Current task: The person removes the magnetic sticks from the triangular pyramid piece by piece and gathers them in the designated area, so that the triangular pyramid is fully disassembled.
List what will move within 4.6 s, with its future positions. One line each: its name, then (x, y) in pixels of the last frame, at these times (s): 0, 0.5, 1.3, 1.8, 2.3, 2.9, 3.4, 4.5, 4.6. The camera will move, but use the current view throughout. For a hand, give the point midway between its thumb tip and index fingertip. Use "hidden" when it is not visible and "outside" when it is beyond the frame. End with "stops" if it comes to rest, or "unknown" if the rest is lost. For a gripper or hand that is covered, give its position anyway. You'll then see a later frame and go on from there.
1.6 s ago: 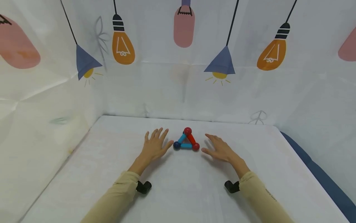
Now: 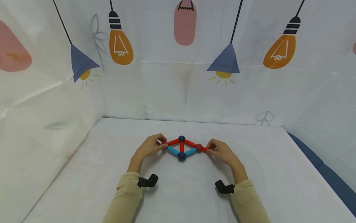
red magnetic ball: (164, 144) (171, 147) (170, 151) (170, 144) (176, 128) (175, 137) stops
red magnetic ball: (199, 148) (208, 149) (212, 154) (212, 155) (213, 153) (213, 153) (213, 153) hidden hidden
dark blue magnetic ball: (182, 157) (190, 159) (191, 160) (190, 159) (194, 158) (194, 158) (193, 159) (200, 160) (201, 162)
dark blue magnetic ball: (182, 139) hidden hidden (195, 142) (195, 143) (195, 143) (195, 143) (199, 145) (199, 146)
light blue magnetic stick: (173, 151) (181, 153) (181, 156) (181, 158) (182, 158) (181, 158) (182, 160) (155, 143) (155, 144)
red magnetic stick: (174, 142) (181, 145) (184, 144) (186, 143) (186, 143) (186, 143) (186, 143) (189, 146) (190, 148)
red magnetic stick: (190, 143) hidden hidden (203, 148) hidden hidden hidden hidden hidden
red magnetic stick: (207, 150) (217, 152) (222, 161) (222, 160) (223, 160) (223, 160) (223, 160) (232, 163) (232, 163)
left hand: (167, 144) (175, 149) (174, 155) (173, 146) (178, 130) (182, 144) (184, 163) (156, 145) (156, 145)
right hand: (208, 149) (183, 146) (182, 149) (183, 162) (189, 163) (189, 163) (189, 163) (194, 166) (195, 164)

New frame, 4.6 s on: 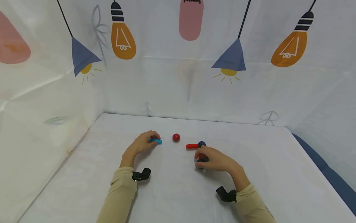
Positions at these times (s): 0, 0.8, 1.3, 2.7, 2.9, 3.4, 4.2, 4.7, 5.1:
dark blue magnetic ball: (203, 161) (202, 171) (202, 173) (202, 173) (202, 173) (202, 173) (197, 176) (204, 174) (204, 172)
dark blue magnetic ball: (202, 145) (202, 149) (202, 150) (199, 153) (199, 153) (199, 153) (193, 154) (188, 154) (187, 155)
red magnetic stick: (192, 146) (193, 151) (192, 151) (155, 145) stops
red magnetic stick: hidden (202, 160) (201, 162) (201, 162) (201, 162) (201, 162) (195, 164) stops
left hand: (158, 142) (192, 146) (195, 153) (155, 145) (155, 146) (156, 145) (194, 151) (192, 158) (190, 158)
right hand: (197, 163) (201, 150) (200, 150) (205, 156) (204, 157) (203, 157) (198, 158) (202, 155) (197, 157)

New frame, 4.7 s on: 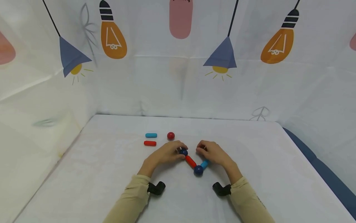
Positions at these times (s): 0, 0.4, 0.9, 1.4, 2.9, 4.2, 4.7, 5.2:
dark blue magnetic ball: (199, 171) (198, 169) (196, 171) (195, 167) (191, 158) (190, 157) (189, 157) (189, 160)
dark blue magnetic ball: (183, 152) (182, 153) (179, 140) (178, 134) stops
light blue magnetic stick: (205, 164) (203, 166) hidden hidden hidden hidden hidden (199, 156)
red magnetic stick: (191, 162) (190, 161) (186, 164) (187, 163) (181, 158) (148, 147) stops
red magnetic stick: hidden (227, 157) (221, 156) (222, 157) (221, 159) (220, 160) (221, 161) hidden
left hand: (187, 156) (185, 156) (183, 143) (181, 135) (181, 159) (150, 148) stops
right hand: (197, 152) (191, 155) (185, 166) (187, 168) (184, 162) (186, 161) (185, 162) (194, 159)

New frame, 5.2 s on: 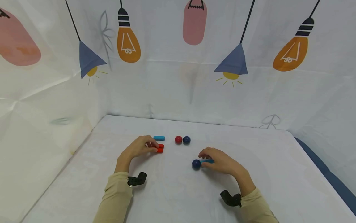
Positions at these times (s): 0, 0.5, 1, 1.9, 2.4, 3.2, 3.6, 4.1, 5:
dark blue magnetic ball: (196, 164) (196, 164) (195, 163) (193, 160) (190, 158) (186, 129) (184, 130) stops
light blue magnetic stick: (207, 162) (207, 162) (206, 162) (203, 161) (204, 161) (197, 165) (193, 168) (193, 169) (195, 174)
left hand: (157, 151) (157, 150) (161, 149) (197, 164) (194, 160) (189, 129) (187, 130) (187, 131) (192, 165)
right hand: (201, 164) (202, 165) (201, 165) (199, 164) (199, 165) (191, 170) (187, 173) (187, 175) (185, 180)

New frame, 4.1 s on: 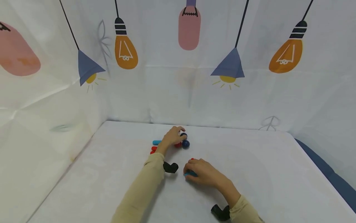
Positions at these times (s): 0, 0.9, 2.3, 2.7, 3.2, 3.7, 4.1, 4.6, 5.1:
light blue magnetic stick: (190, 173) (190, 182) (207, 178) stops
red magnetic stick: hidden hidden (191, 167) (194, 168) (195, 169) (187, 167) (165, 156) (157, 157) (156, 157)
red magnetic stick: hidden (219, 172) (201, 158) (197, 159) stops
left hand: (186, 135) (191, 169) (192, 171) (195, 173) (195, 172) (188, 169) (164, 158) (152, 158) (152, 157)
right hand: (186, 180) (184, 185) (204, 180) (209, 175) (204, 170) stops

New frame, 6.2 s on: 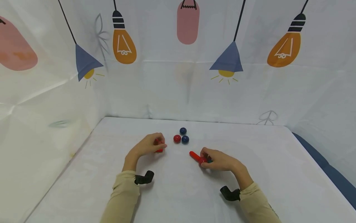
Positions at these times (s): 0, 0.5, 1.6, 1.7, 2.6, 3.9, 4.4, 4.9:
red magnetic ball: (203, 162) (199, 165) (200, 163) (200, 163) (201, 166) (196, 137) (193, 131) (192, 135)
light blue magnetic stick: (210, 160) (210, 160) hidden hidden (213, 169) (209, 172) stops
red magnetic stick: (195, 156) (190, 159) (172, 153) (168, 150) (157, 153) stops
left hand: (165, 148) (194, 163) (174, 157) (170, 155) (158, 154) (198, 138) (195, 132) (195, 134)

